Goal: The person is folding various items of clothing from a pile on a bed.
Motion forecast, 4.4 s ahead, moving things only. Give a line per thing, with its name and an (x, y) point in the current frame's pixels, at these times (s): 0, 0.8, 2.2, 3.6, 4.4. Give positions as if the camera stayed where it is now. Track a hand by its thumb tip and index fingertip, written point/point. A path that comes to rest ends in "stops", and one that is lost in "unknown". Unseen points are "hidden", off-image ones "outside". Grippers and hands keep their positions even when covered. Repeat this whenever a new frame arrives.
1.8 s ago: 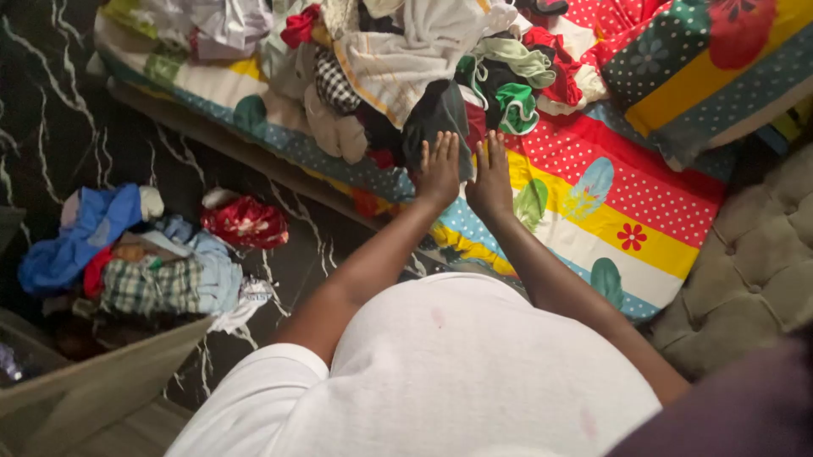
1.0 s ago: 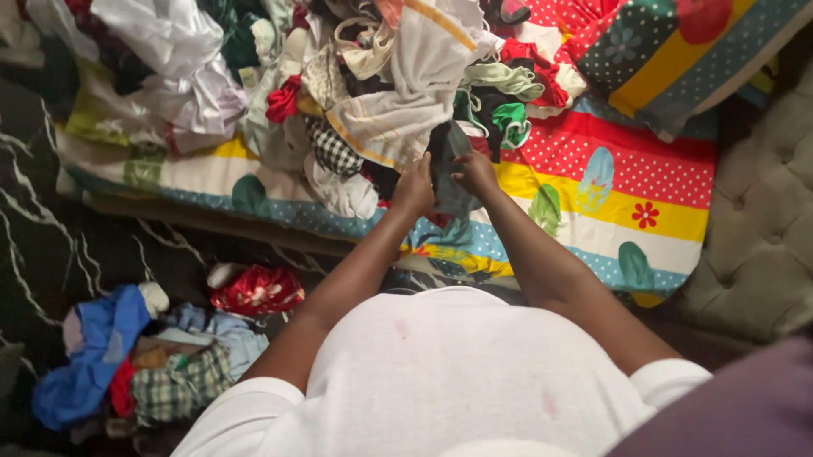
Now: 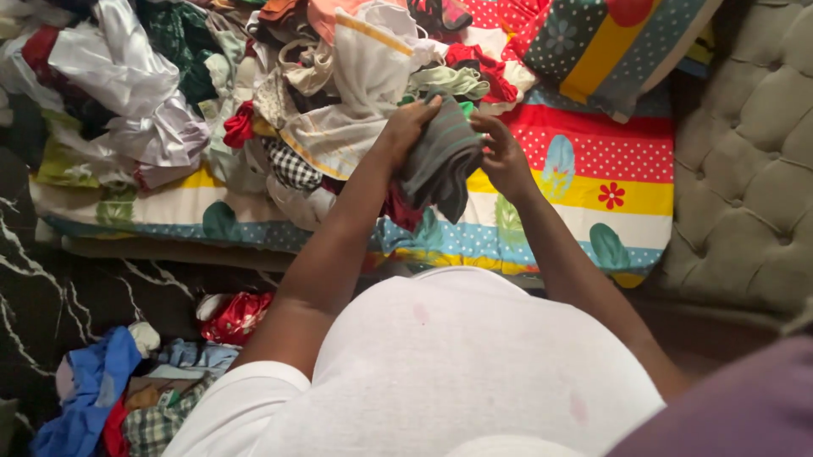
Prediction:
dark gray striped underwear: (445, 155) (481, 108) (456, 92) (466, 107) (451, 89)
left hand: (438, 101)/(439, 115) (364, 59)/(370, 54) (306, 9)/(312, 8) (463, 7)/(450, 8) (429, 4)/outside
right hand: (470, 154)/(473, 117) (550, 58)/(560, 41) (632, 73)/(626, 46) (484, 28)/(489, 26) (505, 50)/(521, 30)

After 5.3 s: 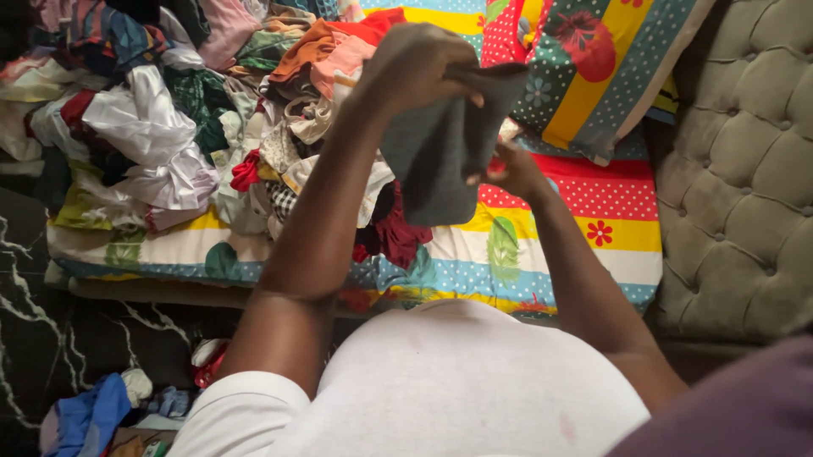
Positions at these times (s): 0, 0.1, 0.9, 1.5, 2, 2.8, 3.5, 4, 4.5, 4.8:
dark gray striped underwear: (445, 150) (443, 152) (483, 142) (492, 156) (458, 201) (449, 226) (448, 242) (452, 232) (452, 238) (451, 242)
left hand: (479, 102)/(468, 70) (484, 113)/(479, 79) (444, 97)/(443, 91) (481, 102)/(471, 93) (430, 226)/(435, 223) (428, 218)/(421, 215) (422, 249)/(412, 249) (439, 239)/(428, 224) (440, 241)/(438, 222) (429, 273)/(438, 245)
right hand: (472, 178)/(472, 151) (471, 167)/(469, 131) (528, 112)/(520, 112) (542, 128)/(539, 122) (492, 247)/(484, 238) (471, 222)/(475, 219) (469, 244)/(475, 248) (467, 234)/(478, 228) (454, 243)/(463, 222) (468, 280)/(463, 251)

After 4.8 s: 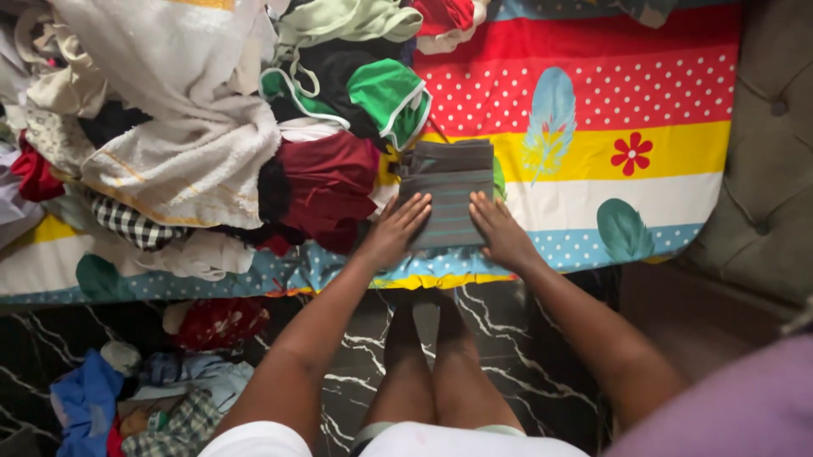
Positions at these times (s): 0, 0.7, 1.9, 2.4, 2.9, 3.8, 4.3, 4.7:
dark gray striped underwear: (448, 194) (454, 151) (458, 160) (506, 162) (647, 188) (712, 171) (719, 178) (719, 178)
left hand: (418, 256)/(428, 208) (419, 134)/(402, 133) (458, 188)/(456, 205) (487, 168)/(490, 155) (619, 206)/(610, 180) (690, 170)/(708, 134) (684, 162)/(702, 134) (621, 182)/(630, 145)
right hand: (477, 251)/(469, 206) (495, 132)/(501, 127) (480, 151)/(493, 134) (532, 167)/(521, 155) (645, 206)/(642, 191) (682, 179)/(708, 168) (663, 200)/(697, 172) (632, 191)/(672, 164)

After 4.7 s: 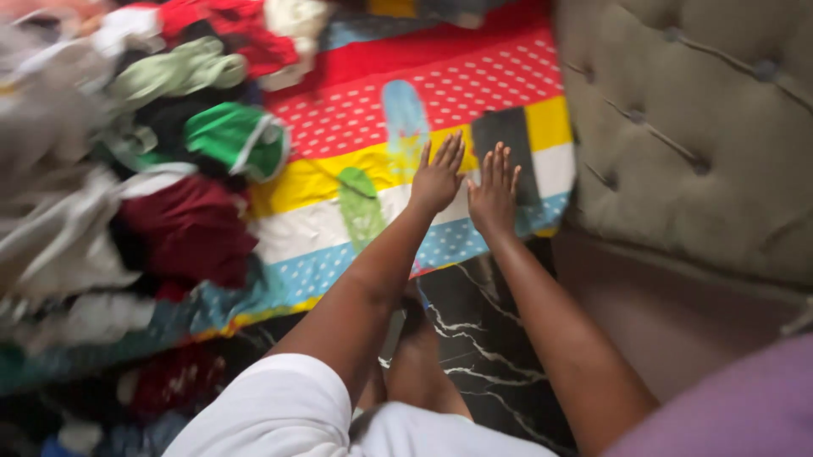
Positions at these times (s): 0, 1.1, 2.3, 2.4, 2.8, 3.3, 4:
green shorts with white trim: (235, 137) (199, 124) (283, 224) (281, 227) (317, 228) (297, 182) (305, 197)
left hand: (464, 174)/(461, 140) (231, 181)/(235, 171) (263, 219)/(278, 205) (280, 223)/(288, 207) (317, 244)/(280, 182) (134, 206)/(114, 190) (170, 177)/(161, 162)
right hand: (467, 181)/(491, 149) (200, 141)/(201, 119) (295, 194)/(284, 203) (272, 239)/(271, 215) (282, 215)/(267, 205) (432, 148)/(418, 130) (370, 149)/(377, 136)

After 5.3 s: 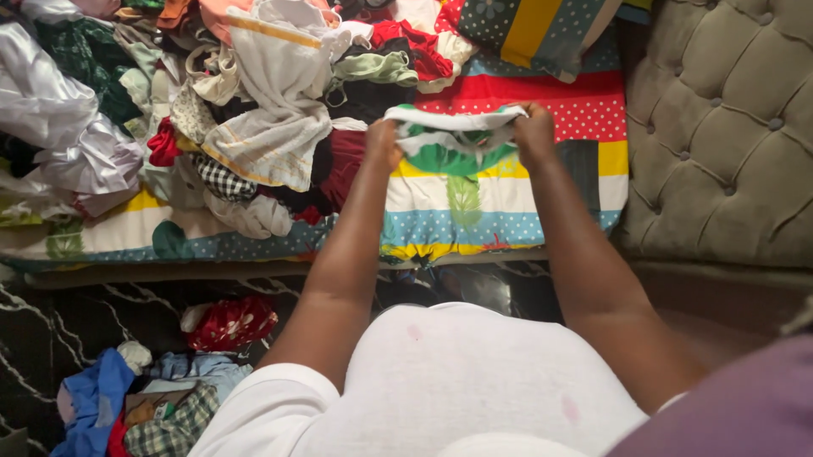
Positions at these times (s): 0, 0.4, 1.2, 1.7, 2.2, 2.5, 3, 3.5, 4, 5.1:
green shorts with white trim: (457, 140) (457, 127) (460, 96) (451, 126) (470, 129) (480, 145) (454, 141) (472, 104) (471, 65) (456, 109)
left hand: (398, 114)/(405, 111) (438, 99)/(461, 104) (397, 99)/(419, 80) (399, 61)/(404, 61) (470, 100)/(469, 109) (475, 104)/(479, 103) (477, 108)/(487, 95) (472, 47)/(485, 43) outside (435, 75)/(423, 57)
right hand: (516, 114)/(510, 104) (494, 119)/(484, 120) (545, 83)/(526, 65) (481, 147)/(487, 121) (482, 103)/(494, 80) (511, 87)/(510, 73) (492, 86)/(497, 80) (493, 84)/(465, 77) (587, 27)/(583, 18) (505, 54)/(509, 44)

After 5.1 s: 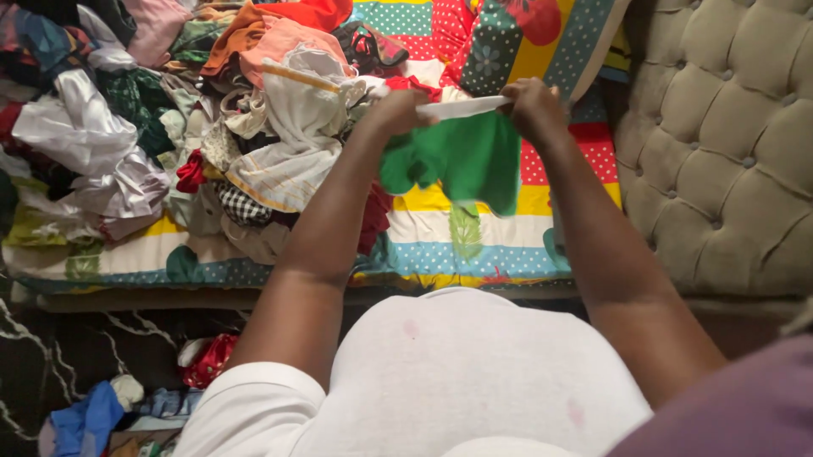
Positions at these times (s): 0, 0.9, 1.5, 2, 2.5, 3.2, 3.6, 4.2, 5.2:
green shorts with white trim: (455, 152) (451, 139) (439, 155) (440, 156) (433, 161) (424, 214) (422, 221) (426, 224) (437, 233)
left hand: (436, 123)/(425, 109) (392, 113)/(370, 104) (385, 132)/(372, 110) (381, 122)/(377, 116) (377, 202)/(378, 184) (398, 206)/(385, 189) (363, 212)/(354, 209) (394, 219)/(389, 203) (499, 210)/(499, 212)
right hand: (497, 106)/(501, 98) (545, 125)/(542, 111) (530, 131)/(540, 109) (510, 133)/(513, 130) (492, 186)/(494, 181) (452, 243)/(472, 242) (470, 236)/(473, 223) (430, 213)/(435, 193) (474, 265)/(484, 268)

